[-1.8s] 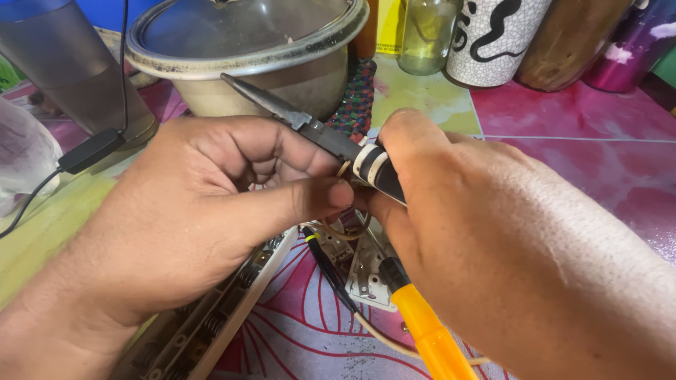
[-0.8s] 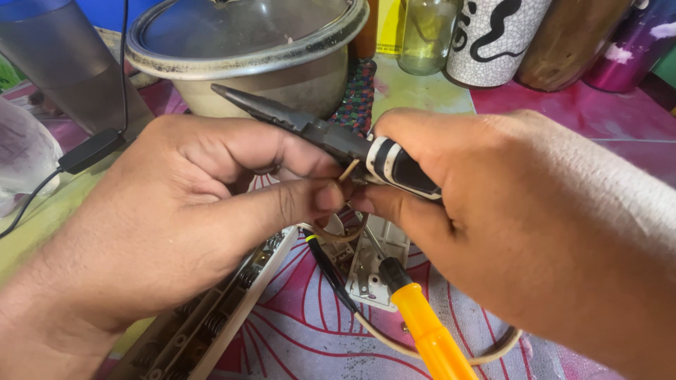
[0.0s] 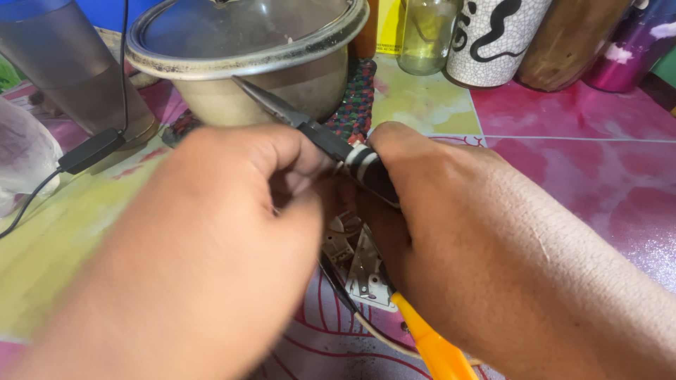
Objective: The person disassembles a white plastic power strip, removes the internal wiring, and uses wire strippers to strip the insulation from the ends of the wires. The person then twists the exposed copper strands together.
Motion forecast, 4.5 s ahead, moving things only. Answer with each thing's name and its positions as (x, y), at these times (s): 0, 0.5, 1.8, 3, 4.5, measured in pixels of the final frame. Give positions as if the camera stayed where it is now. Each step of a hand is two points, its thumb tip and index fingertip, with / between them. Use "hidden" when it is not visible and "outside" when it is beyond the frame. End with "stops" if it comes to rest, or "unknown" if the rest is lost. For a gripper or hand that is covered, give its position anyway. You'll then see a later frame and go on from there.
black and white wire stripper pliers: (338, 149) (341, 141) (342, 138) (349, 133) (379, 151)
beige electrical wire: (338, 169) (326, 194) (342, 208) (348, 169) (311, 214)
left hand: (316, 189)/(317, 183) (350, 193)/(223, 62) (323, 179)/(343, 178) (321, 178)/(330, 184) (274, 137)/(314, 122)
right hand: (370, 214)/(386, 187) (376, 212)/(395, 190) (377, 188)/(392, 172) (381, 198)/(361, 167) (396, 198)/(368, 101)

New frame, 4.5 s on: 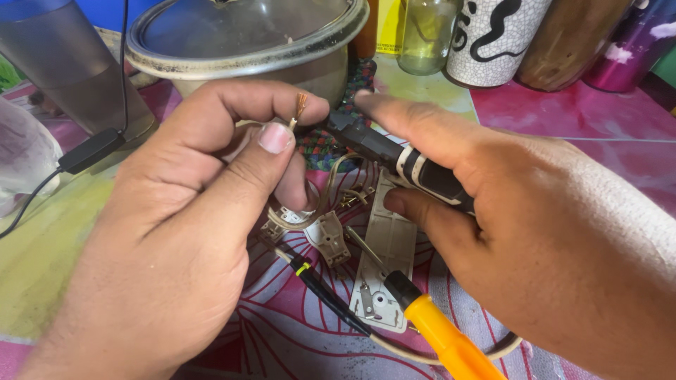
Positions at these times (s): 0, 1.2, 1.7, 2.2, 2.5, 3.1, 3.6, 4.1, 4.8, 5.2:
black and white wire stripper pliers: (382, 151) (410, 119) (408, 117) (423, 111) (434, 107) (415, 118) (423, 117) (413, 114) (421, 102) (411, 101)
beige electrical wire: (315, 214) (358, 194) (355, 192) (346, 180) (336, 195) (349, 198) (360, 180) (345, 205) (343, 202) (340, 201)
left hand: (277, 137)/(317, 122) (307, 204)/(339, 180) (309, 199)/(323, 186) (319, 199)/(311, 179) (307, 187)/(316, 181) (311, 198)/(328, 194) (336, 205)/(340, 176) (307, 179)/(323, 168) (310, 179)/(323, 166) (309, 160)/(313, 148)
right hand: (399, 199)/(371, 101) (387, 194)/(397, 194) (381, 185)/(383, 191) (380, 168)/(397, 187) (386, 156)/(392, 171) (372, 163)/(395, 182) (384, 167)/(402, 185) (360, 176)/(366, 177) (361, 143)/(372, 168) (363, 161)/(392, 158)

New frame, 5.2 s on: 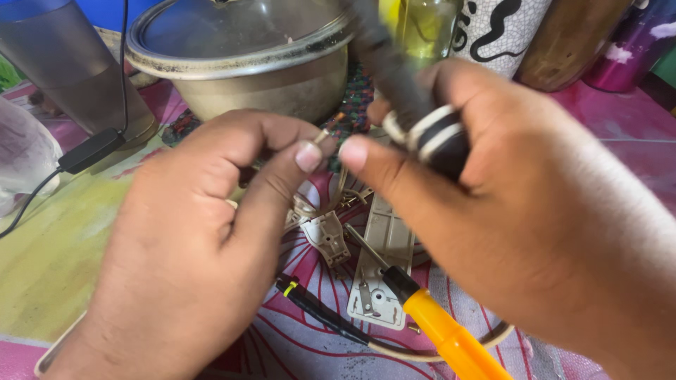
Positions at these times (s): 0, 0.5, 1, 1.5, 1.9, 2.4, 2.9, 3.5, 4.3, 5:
black and white wire stripper pliers: (407, 97) (369, 125) (384, 113) (358, 141) (353, 141) (362, 106) (376, 81) (345, 94) (328, 113) (330, 107)
beige electrical wire: (336, 198) (316, 194) (320, 197) (320, 193) (318, 191) (326, 201) (336, 212) stops
left hand: (304, 156)/(308, 145) (277, 133)/(287, 129) (285, 142)/(305, 134) (284, 129)/(308, 119) (281, 130)/(306, 120) (300, 146)/(314, 129) (318, 169)/(334, 149) (304, 166)/(325, 144) (314, 163)/(317, 151) (316, 158)/(320, 147)
right hand: (359, 157)/(388, 155) (391, 193)/(417, 192) (383, 176)/(426, 201) (373, 218)/(392, 216) (383, 221)/(404, 229) (386, 183)/(411, 202) (394, 164)/(397, 177) (384, 182)/(397, 191) (372, 189)/(348, 165) (381, 185)/(383, 188)

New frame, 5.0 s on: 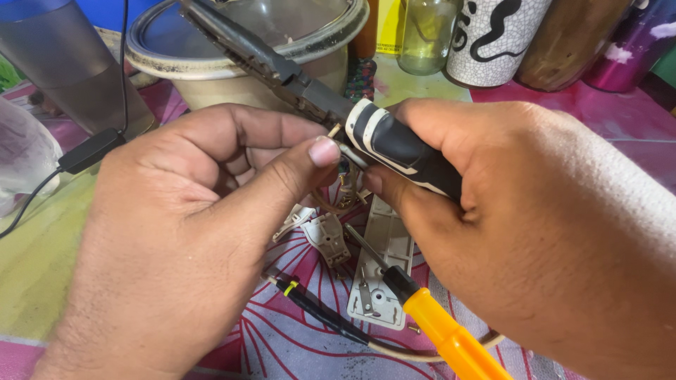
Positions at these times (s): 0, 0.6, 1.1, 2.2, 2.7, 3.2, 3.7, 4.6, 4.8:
black and white wire stripper pliers: (327, 107) (324, 108) (320, 108) (320, 118) (322, 133) (330, 142) (345, 147) (338, 127) (337, 125)
beige electrical wire: (334, 209) (332, 209) (334, 211) (333, 211) (332, 206) (332, 232) (340, 225) stops
left hand: (313, 157)/(317, 146) (315, 157)/(315, 148) (318, 158)/(317, 147) (318, 162)/(320, 153) (315, 176)/(333, 168) (303, 183)/(325, 191) (316, 195)/(341, 189) (323, 184)/(335, 182) (321, 176)/(331, 182)
right hand: (378, 185)/(380, 188) (387, 190)/(376, 183) (378, 182)/(376, 187) (362, 190)/(392, 197) (368, 192)/(414, 176) (382, 202)/(410, 185) (383, 207)/(410, 189) (391, 206)/(411, 210) (384, 199)/(383, 205)

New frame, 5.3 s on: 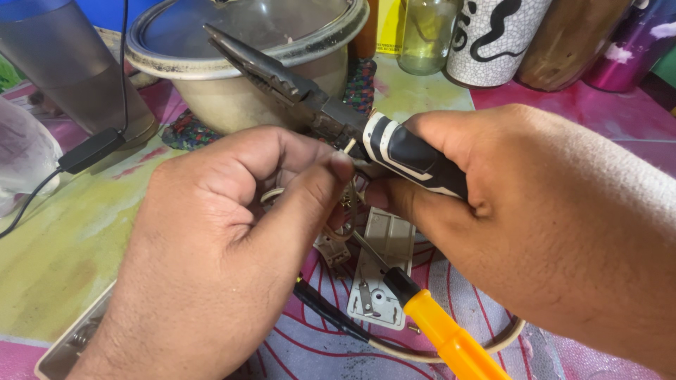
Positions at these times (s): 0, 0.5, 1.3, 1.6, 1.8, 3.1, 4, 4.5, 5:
black and white wire stripper pliers: (343, 123) (341, 123) (338, 131) (337, 132) (337, 132) (338, 140) (354, 164) (356, 153) (351, 146)
beige electrical wire: (349, 222) (349, 224) (349, 227) (348, 227) (348, 227) (348, 235) (331, 248) (333, 245) (333, 243)
left hand: (322, 178)/(335, 179) (320, 172)/(336, 173) (323, 172)/(335, 182) (324, 171)/(337, 188) (326, 172)/(339, 189) (323, 177)/(339, 193) (346, 206)/(356, 213) (341, 204)/(361, 199) (332, 197)/(340, 212)
right hand: (393, 198)/(395, 203) (383, 196)/(393, 208) (382, 204)/(404, 214) (388, 201)/(412, 211) (383, 204)/(414, 215) (386, 204)/(422, 210) (407, 221)/(417, 216) (389, 209)/(409, 206) (387, 199)/(415, 196)

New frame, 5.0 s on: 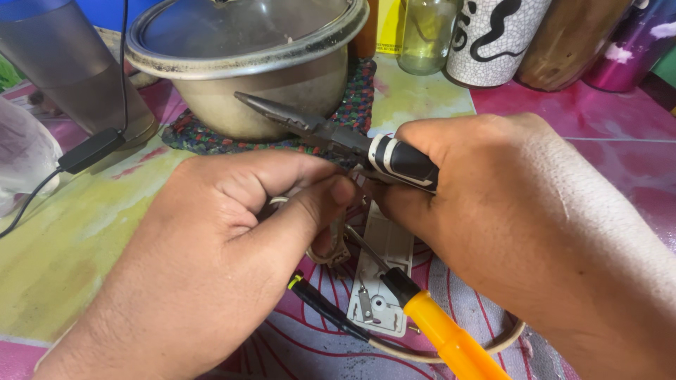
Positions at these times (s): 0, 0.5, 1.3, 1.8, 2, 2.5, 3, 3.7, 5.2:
black and white wire stripper pliers: (353, 146) (392, 124) (399, 149) (400, 135) (410, 112) (408, 119) (414, 136) (394, 167) (407, 177)
beige electrical wire: (335, 243) (344, 228) (346, 207) (346, 201) (346, 201) (345, 199) (344, 201) (334, 202) (331, 213)
left hand: (333, 196)/(342, 212) (324, 189)/(330, 213) (323, 165)/(333, 167) (319, 164)/(328, 168) (316, 166)/(329, 165) (323, 160)/(335, 160) (318, 163)/(330, 153) (307, 157)/(317, 158) (310, 194)/(323, 179)
right hand: (389, 199)/(417, 196) (409, 177)/(433, 176) (423, 208)/(445, 221) (413, 192)/(431, 195) (426, 169)/(451, 182) (395, 176)/(435, 128) (437, 202)/(472, 146) (408, 212)/(437, 170) (374, 194)/(376, 176)

